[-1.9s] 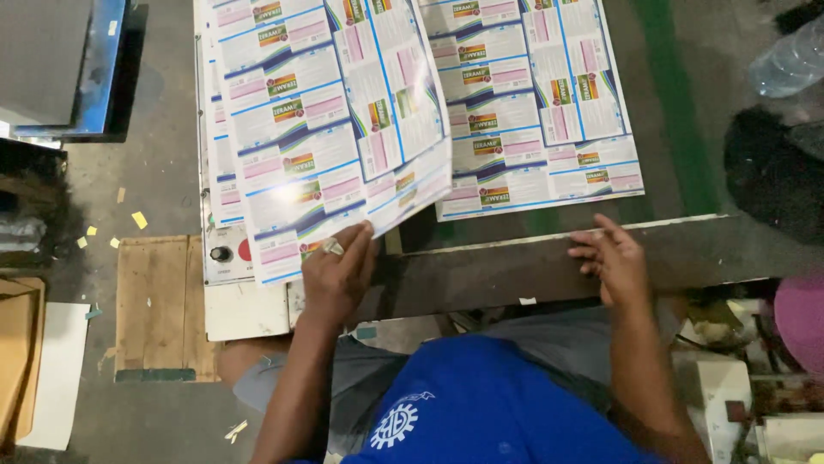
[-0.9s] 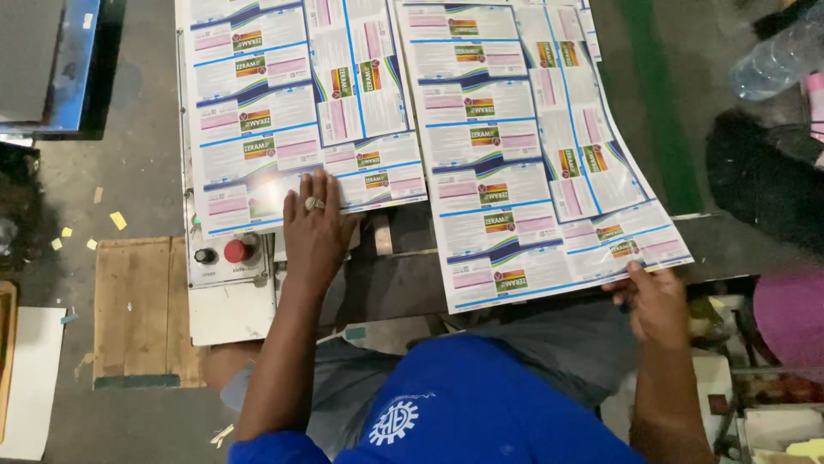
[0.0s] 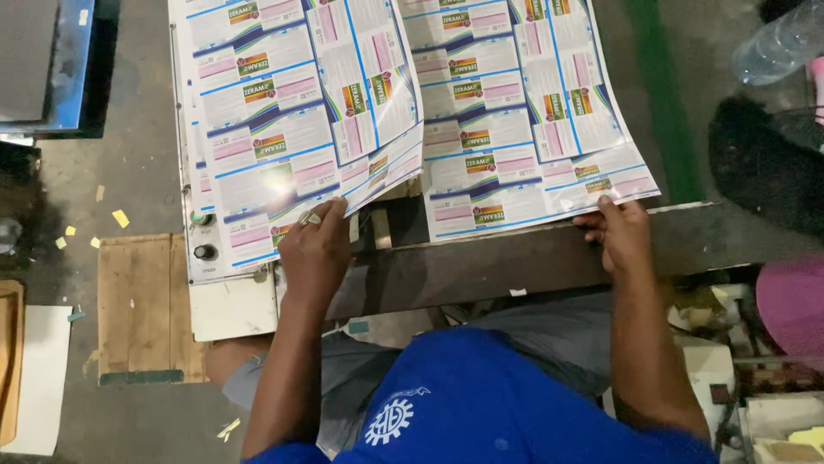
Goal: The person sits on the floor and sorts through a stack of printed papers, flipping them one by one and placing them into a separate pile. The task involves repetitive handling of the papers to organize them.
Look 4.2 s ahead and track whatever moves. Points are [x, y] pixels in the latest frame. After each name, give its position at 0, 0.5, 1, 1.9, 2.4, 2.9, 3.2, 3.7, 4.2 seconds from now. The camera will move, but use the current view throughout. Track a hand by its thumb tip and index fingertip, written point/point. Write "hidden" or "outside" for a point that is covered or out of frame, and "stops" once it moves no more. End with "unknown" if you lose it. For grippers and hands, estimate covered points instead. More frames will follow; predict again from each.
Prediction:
printed label sheet: [525, 97] [545, 48] [545, 48] hidden hidden hidden hidden hidden hidden
printed label sheet: [306, 110] [374, 135] [479, 157] [524, 122] outside outside outside hidden hidden
printed label sheet: hidden [233, 113] [233, 113] [310, 115] [328, 128] [442, 155] [528, 157] [528, 153] outside
printed label sheet: hidden hidden hidden hidden [160, 114] [160, 114] [160, 114] [287, 88] [323, 93]
left hand: [343, 218]/[345, 204] [445, 261]/[448, 236] [356, 210]/[325, 175] [347, 217]/[346, 202] [402, 250]/[404, 231] [364, 227]/[359, 208] [339, 215]/[309, 178] [305, 195]/[308, 182] [353, 224]/[353, 207]
right hand: [604, 203]/[600, 198] [502, 246]/[494, 233] [604, 245]/[599, 239] [608, 229]/[604, 224] [539, 239]/[537, 221] [558, 240]/[552, 236] [624, 261]/[621, 255] [615, 269]/[613, 263] [586, 221]/[578, 223]

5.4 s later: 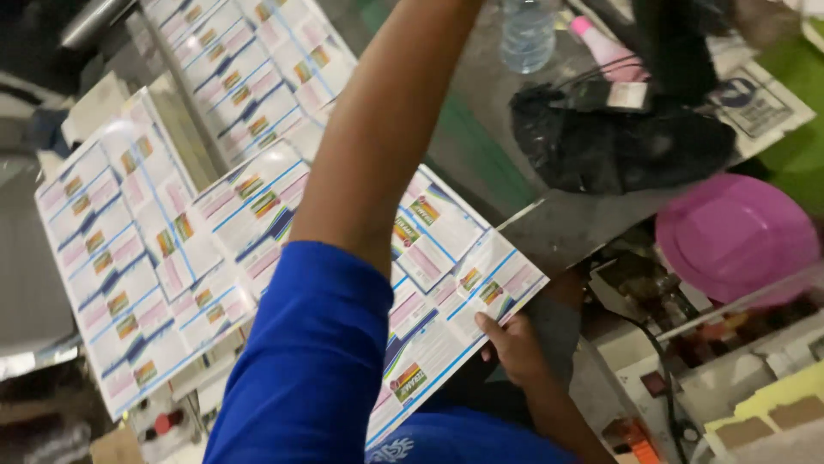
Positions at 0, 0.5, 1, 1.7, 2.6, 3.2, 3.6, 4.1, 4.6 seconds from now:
printed label sheet: [406, 264] [388, 232] [343, 173] [247, 199] [247, 199] hidden hidden hidden hidden
printed label sheet: [142, 245] [142, 245] [142, 245] [142, 245] [138, 264] [197, 238] [319, 153] [301, 82] [242, 72]
printed label sheet: hidden hidden hidden hidden hidden [55, 294] [55, 294] [108, 240] [95, 251]
right hand: [479, 320]/[475, 321] [491, 296]/[489, 290] [428, 227]/[430, 217] [298, 318]/[293, 273] [346, 311]/[353, 264] [331, 282]/[327, 273] [428, 203]/[429, 193] [382, 108]/[382, 105] [321, 247]/[320, 231]

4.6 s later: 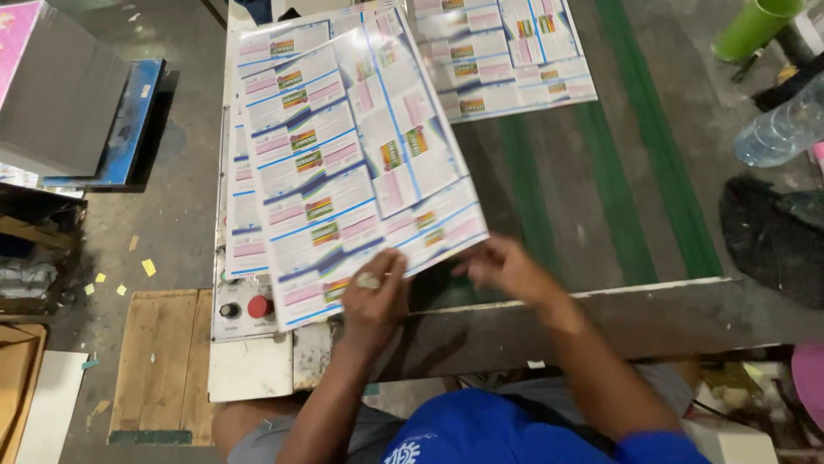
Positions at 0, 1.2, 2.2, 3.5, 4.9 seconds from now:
printed label sheet: [354, 168] [526, 129] [568, 74] hidden hidden
printed label sheet: [270, 45] [331, 170] [482, 197] [546, 119] hidden
printed label sheet: hidden hidden [289, 161] [390, 205] [543, 179]
printed label sheet: hidden hidden hidden [258, 180] [338, 180]
left hand: [398, 276]/[399, 258] [362, 278]/[360, 265] [400, 270]/[386, 243] [439, 310]/[439, 294] [361, 273]/[360, 258]
right hand: [480, 247]/[473, 228] [578, 195]/[576, 186] [596, 294]/[594, 285] [525, 287]/[520, 265] [611, 260]/[612, 250]

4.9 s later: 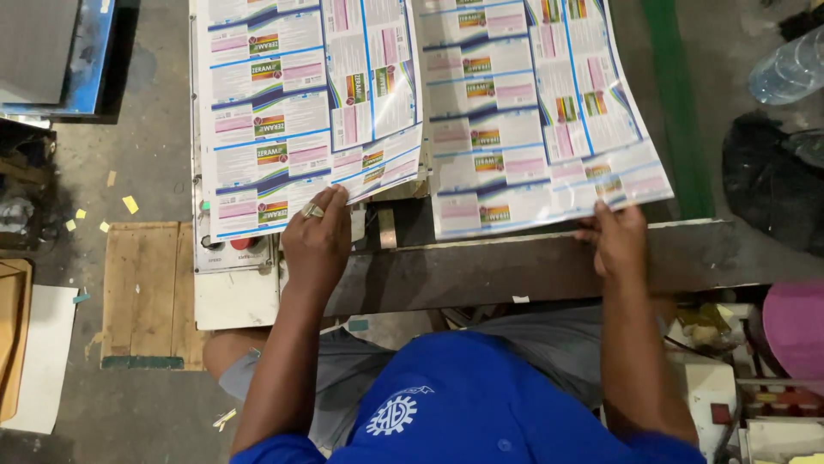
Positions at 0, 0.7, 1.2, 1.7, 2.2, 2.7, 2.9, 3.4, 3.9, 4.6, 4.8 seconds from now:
printed label sheet: [534, 103] [586, 38] [586, 38] hidden hidden hidden hidden hidden hidden hidden hidden
printed label sheet: [313, 97] [386, 139] [512, 143] [551, 157] [534, 94] [572, 53] [572, 53] hidden hidden hidden hidden
printed label sheet: hidden [306, 84] [306, 84] [306, 84] [318, 88] [396, 138] [445, 139] [573, 155] [551, 152] [552, 65] [552, 65]
printed label sheet: hidden hidden hidden hidden hidden [248, 101] [248, 101] [320, 84] [333, 103] [360, 124] [389, 135]
left hand: [342, 207]/[341, 190] [464, 254]/[460, 232] [369, 200]/[353, 170] [354, 203]/[341, 175] [344, 204]/[342, 184] [461, 258]/[456, 231] [419, 228]/[410, 201] [346, 204]/[337, 176] [349, 209]/[347, 191] [415, 237]/[416, 217] [457, 252]/[452, 223]
right hand: [599, 204]/[602, 194] [499, 241]/[491, 227] [625, 256]/[625, 248] [637, 271]/[637, 263] [605, 208]/[604, 198] [499, 244]/[491, 232] [555, 238]/[550, 233] [646, 275]/[644, 267] [619, 261]/[615, 254] [519, 241]/[516, 219] [497, 245]/[489, 231]

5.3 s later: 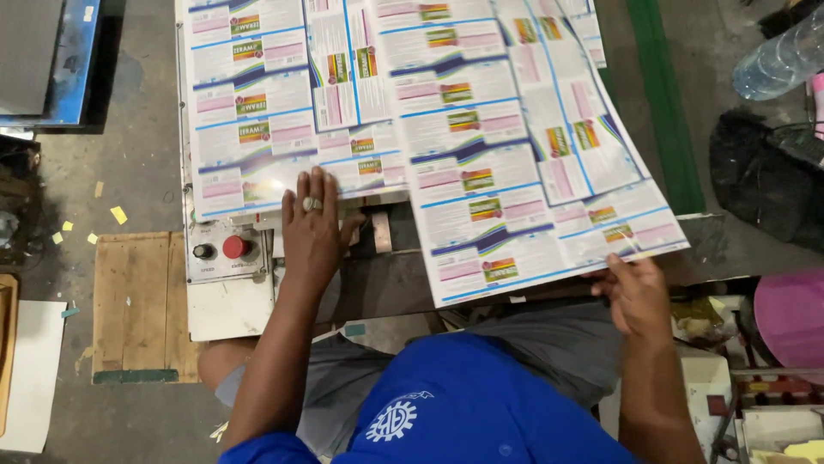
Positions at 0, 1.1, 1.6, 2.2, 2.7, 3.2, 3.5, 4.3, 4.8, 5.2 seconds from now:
printed label sheet: [515, 139] [526, 88] hidden hidden hidden hidden hidden hidden hidden hidden
printed label sheet: [290, 90] [317, 104] [471, 171] [537, 161] [531, 134] [561, 84] [561, 84] [561, 84] hidden hidden
printed label sheet: hidden hidden [413, 68] [310, 108] [298, 98] [333, 106] [384, 133] [566, 159] [552, 164] [539, 114]
printed label sheet: hidden hidden hidden hidden hidden hidden [231, 109] [316, 84] [334, 109] [330, 108]
left hand: [358, 216]/[327, 173] [358, 212]/[355, 191] [544, 263]/[550, 234] [351, 201]/[330, 169] [316, 190]/[311, 174] [357, 219]/[357, 199] [451, 249]/[446, 230] [334, 204]/[319, 179] [342, 209]/[342, 193] [341, 211]/[341, 195]
right hand: [611, 257]/[607, 244] [588, 228]/[588, 212] unknown

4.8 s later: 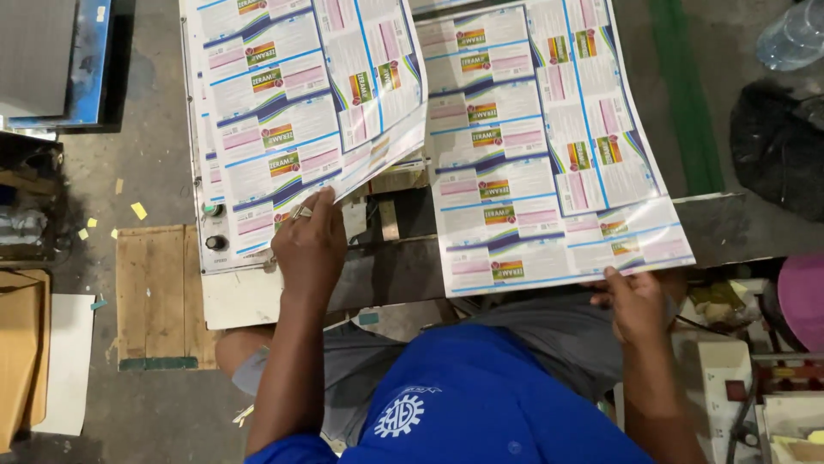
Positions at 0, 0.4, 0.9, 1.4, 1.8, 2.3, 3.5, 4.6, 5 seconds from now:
printed label sheet: [547, 148] [532, 98] [554, 49] hidden hidden hidden hidden hidden hidden
printed label sheet: [313, 103] [309, 102] [398, 131] [526, 139] [547, 159] [539, 116] [597, 29] hidden hidden
printed label sheet: hidden hidden [223, 111] [223, 111] [293, 89] [310, 112] [508, 144] [521, 95] [521, 95]
printed label sheet: hidden hidden hidden hidden hidden hidden [279, 91] [317, 113] [359, 134]
left hand: [331, 204]/[329, 188] [330, 206]/[328, 190] [465, 260]/[459, 232] [361, 200]/[318, 156] [310, 182]/[312, 165] [341, 209]/[339, 194] [365, 208]/[329, 166] [348, 214]/[343, 195] [451, 253]/[441, 224]
right hand: [609, 270]/[606, 261] [601, 209]/[596, 199] [504, 235]/[495, 224] [618, 253]/[613, 246] [630, 276]/[626, 270] [607, 222]/[607, 210] [617, 257]/[611, 247] [617, 225]/[611, 213] [499, 237]/[487, 224]

